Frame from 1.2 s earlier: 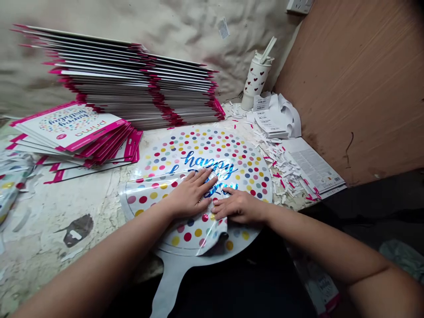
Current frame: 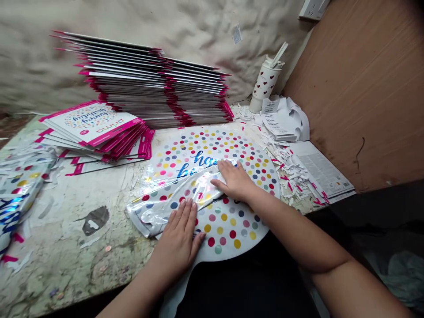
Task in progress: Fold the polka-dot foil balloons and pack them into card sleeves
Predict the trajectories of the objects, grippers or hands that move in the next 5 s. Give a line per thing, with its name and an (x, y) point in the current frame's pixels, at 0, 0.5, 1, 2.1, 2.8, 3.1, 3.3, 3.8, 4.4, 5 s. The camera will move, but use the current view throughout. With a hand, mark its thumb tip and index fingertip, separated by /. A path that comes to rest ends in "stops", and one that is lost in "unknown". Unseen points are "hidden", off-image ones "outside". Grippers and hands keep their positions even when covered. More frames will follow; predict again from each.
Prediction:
polka-dot foil birthday balloon: (182, 196) (196, 197) (236, 230) (228, 193) (191, 172) (182, 184) (227, 191) (246, 166) (244, 176) (243, 184)
white and pink card sleeve: (321, 170) (321, 170) (321, 170) (321, 170) (311, 170) (238, 200) (242, 215) (210, 223) (206, 230) (206, 236)
left hand: (202, 234)/(199, 205) (193, 220)/(202, 200) (215, 232)/(228, 222) (236, 203)/(222, 209) (185, 179)/(186, 173) (174, 193)/(174, 183) (212, 210)/(221, 184) (212, 216)/(212, 221) (222, 194)/(221, 198) (224, 199)/(224, 200)
right hand: (210, 189)/(210, 170) (232, 219)/(226, 208) (248, 223)/(239, 222) (228, 197)/(226, 179) (292, 214)/(281, 195) (220, 238)/(219, 202) (244, 188)/(237, 174) (252, 167)/(251, 163) (251, 177)/(251, 174) (248, 188)/(243, 180)

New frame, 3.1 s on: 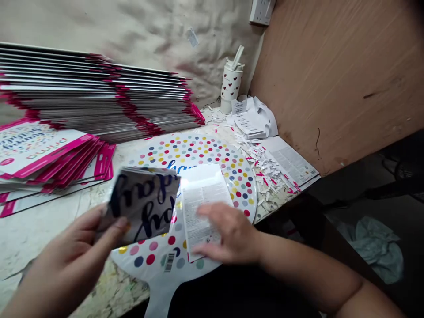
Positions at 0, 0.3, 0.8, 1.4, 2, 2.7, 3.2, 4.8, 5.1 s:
polka-dot foil birthday balloon: (144, 205) (194, 204) (219, 170) (217, 181) (216, 190) hidden hidden hidden hidden
white and pink card sleeve: (207, 210) (209, 227) (183, 241) (180, 249) (178, 257) (179, 254) (183, 213) (186, 204) (168, 224)
left hand: (134, 218)/(136, 206) (177, 229)/(183, 199) (184, 233)/(187, 237) (195, 205)/(196, 209) (196, 210)/(198, 212) (194, 204)/(195, 207) (175, 196)/(162, 170) (179, 221)/(189, 233) (143, 250)/(139, 228)
right hand: (192, 256)/(188, 217) (213, 196)/(206, 183) (224, 171)/(224, 166) (224, 181)/(225, 178) (220, 194)/(215, 186) (201, 202)/(200, 202) (199, 194)/(194, 172) (211, 219)/(201, 183) (197, 224)/(181, 223)

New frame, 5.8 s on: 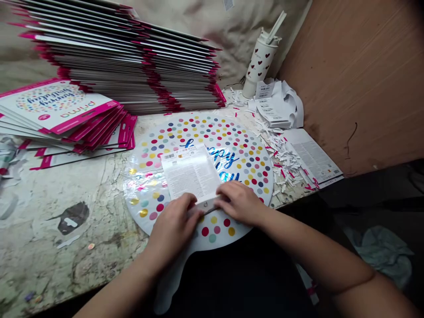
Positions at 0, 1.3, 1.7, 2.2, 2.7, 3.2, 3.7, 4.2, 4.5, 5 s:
polka-dot foil birthday balloon: (222, 168) (222, 168) (222, 168) (222, 168) (222, 168) (201, 174) (202, 170) (203, 170) (204, 167) (201, 169)
white and pink card sleeve: (192, 177) (207, 192) (232, 183) outside (43, 106) stops
left hand: (200, 210)/(197, 207) (187, 207)/(190, 217) (189, 219)/(197, 187) outside (171, 190)/(172, 187) (214, 246)/(219, 237) (212, 214)/(209, 220) (136, 249)/(133, 211) (161, 217)/(151, 191) (171, 247)/(182, 215)
right hand: (218, 201)/(218, 196) (202, 211)/(193, 213) (254, 194)/(248, 169) (217, 159)/(213, 141) (217, 180)/(211, 174) (220, 185)/(214, 183) (214, 211)/(217, 214) (226, 205)/(227, 210) (227, 210)/(224, 212) (271, 189)/(253, 177)

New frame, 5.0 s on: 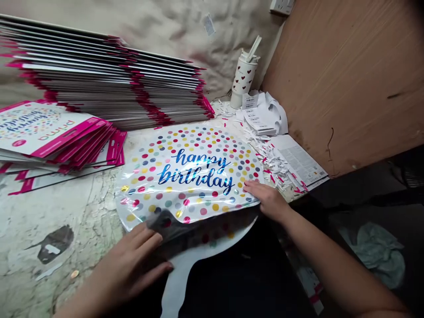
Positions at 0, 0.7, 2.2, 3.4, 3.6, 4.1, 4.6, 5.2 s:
polka-dot foil birthday balloon: (192, 181) (179, 174) (164, 174) (133, 173) (135, 171) (126, 138) (166, 204) (177, 198)
left hand: (162, 266)/(173, 230) (112, 205)/(126, 202) (213, 205)/(200, 179) (176, 228)/(177, 225) (118, 217)/(126, 208) (147, 227)/(140, 199) (103, 194)/(105, 173) (115, 170)/(112, 157)
right hand: (261, 195)/(243, 185) (253, 172)/(249, 175) (190, 165)/(204, 129) (154, 205)/(134, 190) (151, 206)/(137, 197) (163, 148)/(160, 146) (204, 217)/(195, 217) (213, 211)/(202, 212)

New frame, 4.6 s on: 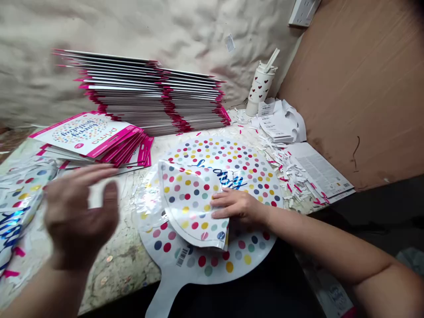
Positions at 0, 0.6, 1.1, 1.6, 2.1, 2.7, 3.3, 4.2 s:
polka-dot foil birthday balloon: (195, 201) (196, 200) (200, 198) (201, 201) (203, 196) (190, 188) (194, 190) (216, 191)
left hand: (141, 190)/(144, 172) (147, 170)/(145, 158) (171, 163)/(181, 169) (221, 188)/(230, 177) (209, 196)/(217, 181) (210, 225)/(208, 200) (207, 224)/(205, 199) (201, 221)/(206, 220)
right hand: (222, 219)/(213, 218) (230, 214)/(219, 215) (229, 214)/(218, 215) (235, 204)/(221, 201) (233, 185)/(233, 194) (221, 168)/(224, 167) (228, 192)/(220, 187) (232, 207)/(227, 208)

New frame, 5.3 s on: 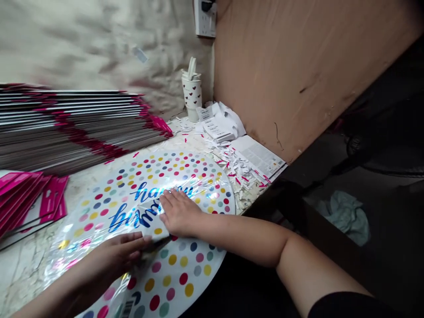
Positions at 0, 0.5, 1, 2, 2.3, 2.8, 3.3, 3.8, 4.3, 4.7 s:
polka-dot foil birthday balloon: (156, 216) hidden hidden (190, 193) (205, 201) (188, 222) hidden hidden hidden hidden
white and pink card sleeve: (260, 157) (260, 158) (170, 227) (151, 275) (149, 275) (142, 273) (150, 269) (159, 241) (158, 243) (161, 246)
right hand: (156, 218)/(158, 198) (281, 178)/(272, 166) (177, 273)/(172, 256) (195, 190)/(196, 186) (208, 198)/(207, 193) (189, 219)/(190, 214) (170, 222)/(170, 225) (155, 201)/(155, 187) (147, 241)/(145, 243) (149, 237)/(147, 241)

